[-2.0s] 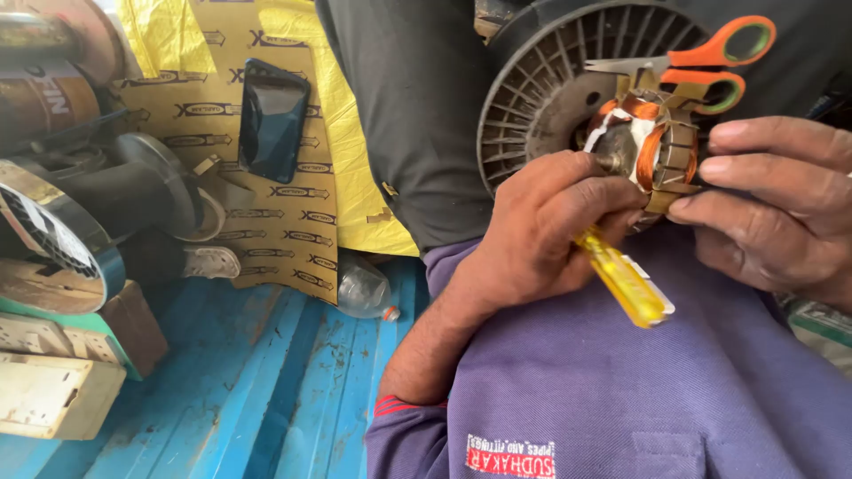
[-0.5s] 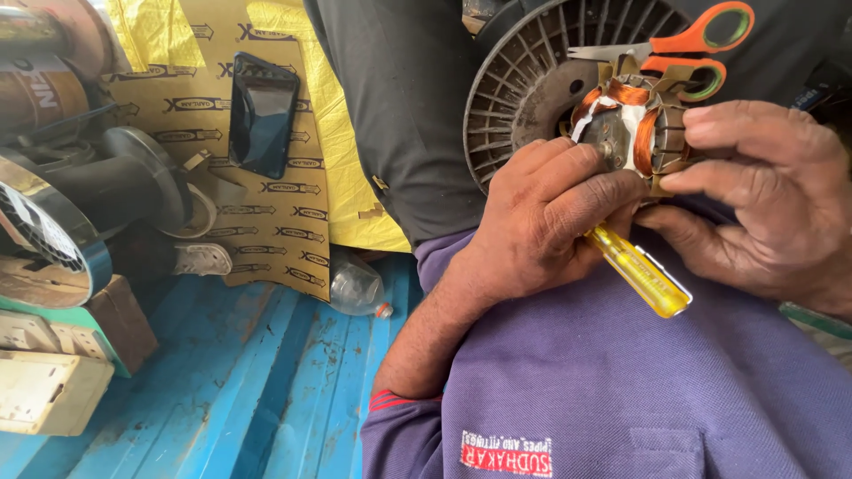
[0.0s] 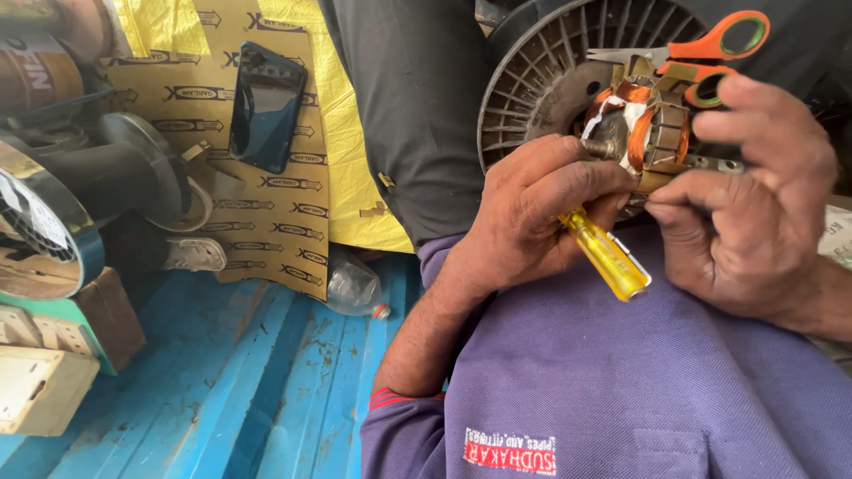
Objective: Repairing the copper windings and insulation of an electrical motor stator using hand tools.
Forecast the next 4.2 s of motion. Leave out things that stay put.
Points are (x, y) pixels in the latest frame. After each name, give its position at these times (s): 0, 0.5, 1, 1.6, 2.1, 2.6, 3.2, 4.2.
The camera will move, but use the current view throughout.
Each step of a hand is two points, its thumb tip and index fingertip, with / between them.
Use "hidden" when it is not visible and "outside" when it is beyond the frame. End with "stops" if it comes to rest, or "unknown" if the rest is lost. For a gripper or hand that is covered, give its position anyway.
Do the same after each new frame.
copper-wound motor stator: (636, 137) (628, 130) (640, 122) (629, 129) (636, 123) (644, 122) (639, 113) (603, 142)
yellow tester screwdriver: (602, 251) (618, 274) (657, 259) (607, 234) (607, 240) (622, 250) (632, 256) (397, 127)
left hand: (624, 207)/(628, 174) (595, 219)/(634, 180) (620, 213)/(640, 167) (616, 207)/(595, 176) (622, 193)/(613, 167) (633, 188)/(623, 168) (634, 193)/(628, 165) (417, 133)/(473, 124)
right hand: (638, 203)/(675, 181) (623, 197)/(649, 178) (634, 178)/(666, 170) (639, 196)/(683, 150) (666, 179)/(694, 127) (647, 210)/(675, 181) (648, 207)/(654, 183) (621, 189)/(653, 175)

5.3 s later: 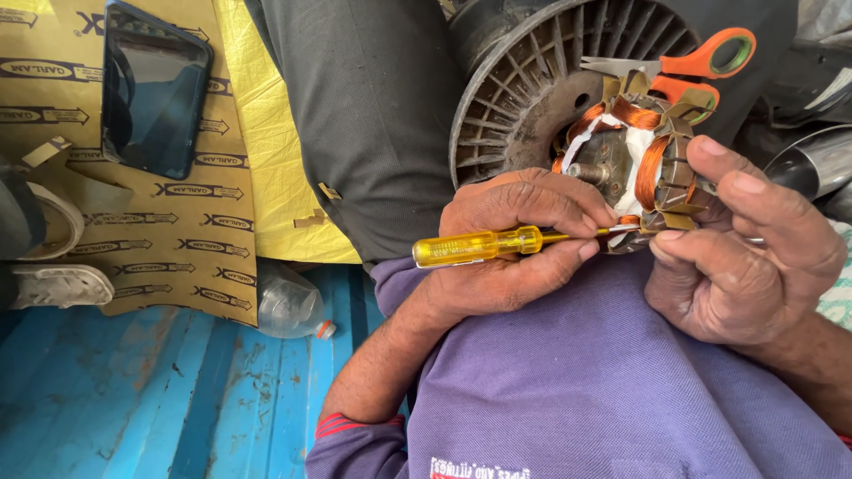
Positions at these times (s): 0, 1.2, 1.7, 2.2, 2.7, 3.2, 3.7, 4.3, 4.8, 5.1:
copper-wound motor stator: (628, 164) (638, 157) (637, 157) (636, 158) (640, 165) (656, 168) (660, 167) (663, 170) (677, 171) (691, 168)
yellow tester screwdriver: (506, 242) (506, 256) (504, 255) (509, 248) (511, 242) (511, 238) (600, 278) (574, 274) (585, 271) (594, 271)
left hand: (591, 249)/(583, 232) (599, 253)/(598, 240) (597, 250)/(598, 239) (602, 246)/(601, 233) (598, 241)/(590, 229) (594, 236)/(588, 222) (623, 251)/(652, 212) (633, 273)/(634, 200) (645, 277)/(651, 206) (653, 275)/(657, 204)
right hand: (652, 234)/(673, 223) (665, 236)/(696, 211) (661, 236)/(692, 214) (663, 240)/(698, 215) (672, 241)/(699, 213) (697, 218)/(699, 205) (693, 225)/(698, 209) (638, 283)/(668, 246) (682, 206)/(684, 88) (696, 224)/(703, 86)

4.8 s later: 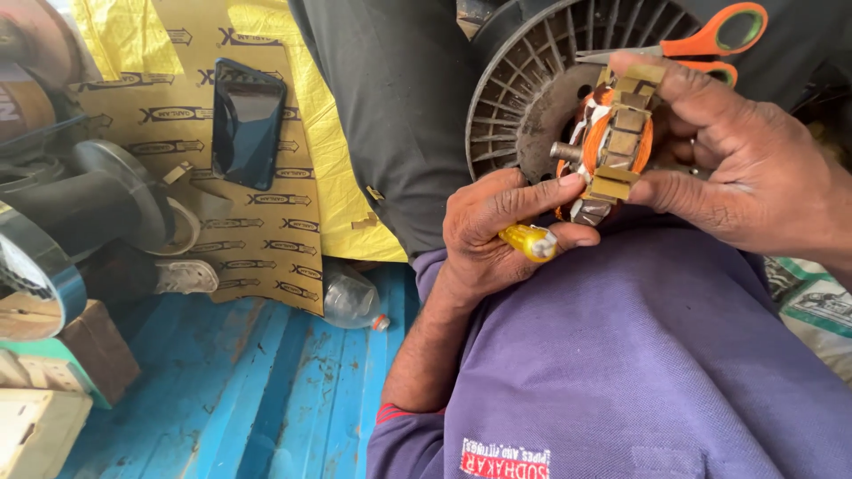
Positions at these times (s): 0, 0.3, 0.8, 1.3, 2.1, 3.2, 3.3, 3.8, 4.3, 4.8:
copper-wound motor stator: (611, 146) (621, 142) (627, 158) (615, 154) (618, 149) (630, 149) (633, 148) (651, 147) (643, 156) (636, 162)
yellow tester screwdriver: (527, 241) (534, 241) (529, 232) (495, 246) (507, 225) (523, 265) (541, 260) (611, 292) (532, 244) (513, 233)
left hand: (591, 247)/(573, 177) (598, 245)/(578, 175) (589, 256)/(575, 179) (560, 245)/(556, 225) (572, 223)/(568, 201) (620, 239)/(600, 217) (634, 233)/(615, 211) (684, 226)/(673, 218) (626, 225)/(609, 221) (604, 228)/(588, 223)
right hand: (632, 180)/(615, 70) (643, 196)/(628, 66) (664, 214)/(665, 81) (651, 215)/(603, 89) (654, 207)/(604, 81) (662, 207)/(622, 79) (662, 208)/(622, 80) (673, 209)/(636, 81) (655, 209)/(633, 85) (652, 211)/(624, 89)

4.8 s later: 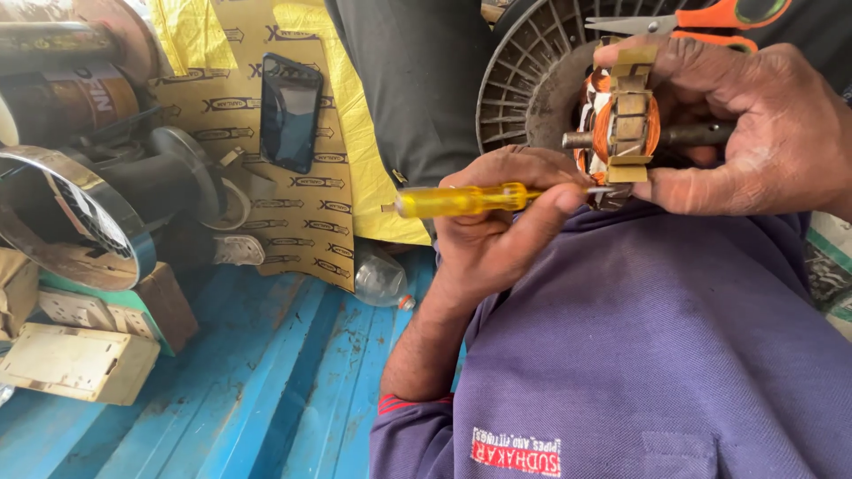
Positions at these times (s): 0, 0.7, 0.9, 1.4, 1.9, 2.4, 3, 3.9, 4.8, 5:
copper-wound motor stator: (619, 133) (622, 129) (620, 131) (617, 135) (623, 116) (605, 122) (614, 119) (611, 111) stops
yellow tester screwdriver: (490, 200) (501, 181) (503, 172) (494, 194) (508, 206) (439, 218) (547, 263) (499, 188) (500, 193) (504, 205)
left hand: (575, 194)/(561, 190) (576, 178)/(570, 184) (570, 177)/(573, 185) (571, 190)/(567, 187) (582, 189)/(572, 173) (515, 178)/(526, 159) (572, 225)/(575, 155) (565, 177)/(553, 163) (565, 181)/(553, 169) (574, 187)/(553, 175)
right hand: (638, 183)/(603, 61) (640, 179)/(603, 61) (645, 177)/(602, 64) (642, 182)/(602, 68) (648, 168)/(606, 54) (643, 173)/(602, 52) (643, 169)/(623, 44) (649, 163)/(609, 39) (650, 161)/(604, 44) (647, 161)/(602, 40)

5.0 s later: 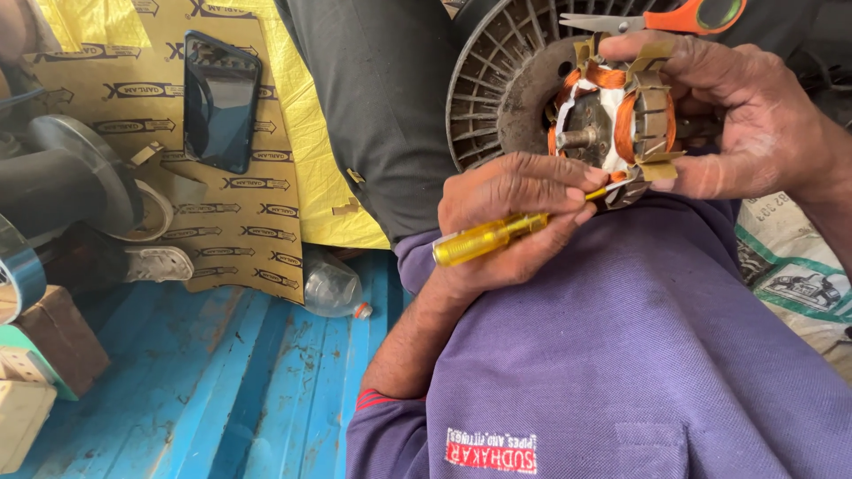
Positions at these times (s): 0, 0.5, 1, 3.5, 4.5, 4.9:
copper-wound motor stator: (614, 129) (613, 130) (613, 133) (629, 127) (713, 148) (730, 149)
yellow tester screwdriver: (516, 226) (505, 222) (498, 203) (639, 233) (725, 259) (783, 264)
orange-handled scissors: (656, 21) (656, 21) (656, 21) (663, 19) (735, 153) (700, 175)
left hand: (589, 208)/(573, 198) (574, 206)/(564, 197) (568, 196)/(558, 197) (631, 243)/(608, 205) (719, 238)/(761, 166) (739, 238)/(774, 211)
right hand: (653, 182)/(615, 57) (648, 187)/(613, 63) (642, 192)/(611, 66) (691, 87)/(680, 63) (764, 190)/(761, 130) (743, 216)/(733, 160)

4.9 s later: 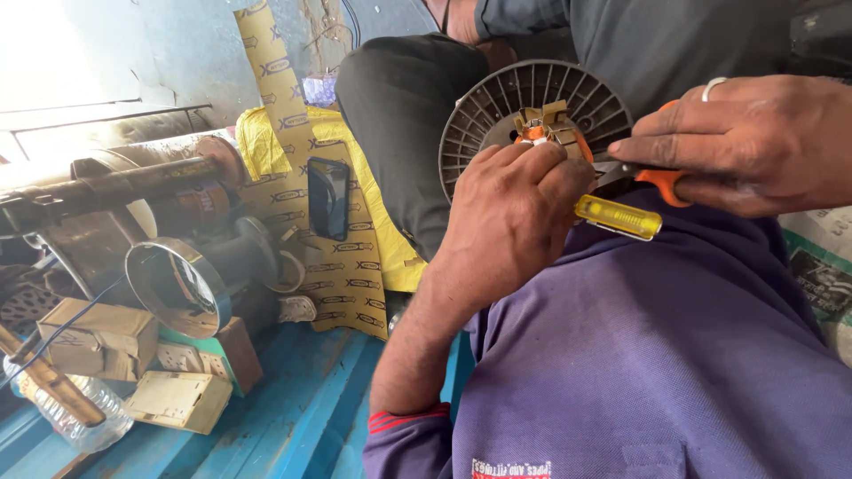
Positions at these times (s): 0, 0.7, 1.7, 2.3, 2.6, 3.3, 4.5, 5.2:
copper-wound motor stator: (552, 144) (532, 147) (528, 167) (507, 166) (515, 152) (504, 144) (495, 138) (505, 158)
yellow tester screwdriver: (614, 216) (631, 228) (456, 243) (404, 215) (380, 230) (415, 183) (406, 187) (422, 198)
orange-handled scissors: (644, 173) (640, 180) (489, 264) (468, 197) (468, 197) hidden hidden hidden
left hand: (576, 203)/(583, 177) (590, 209)/(600, 193) (471, 228)/(471, 228) (425, 194)/(427, 194) (382, 216)/(421, 198) (453, 172)/(446, 170) (454, 167)/(437, 155) (469, 189)/(451, 181)
right hand: (669, 197)/(616, 153) (663, 189)/(613, 160) (559, 277)/(536, 244) (534, 229)/(490, 96) (548, 198)/(504, 72) (538, 154)/(495, 103) (530, 161)/(486, 105) (543, 173)/(497, 117)

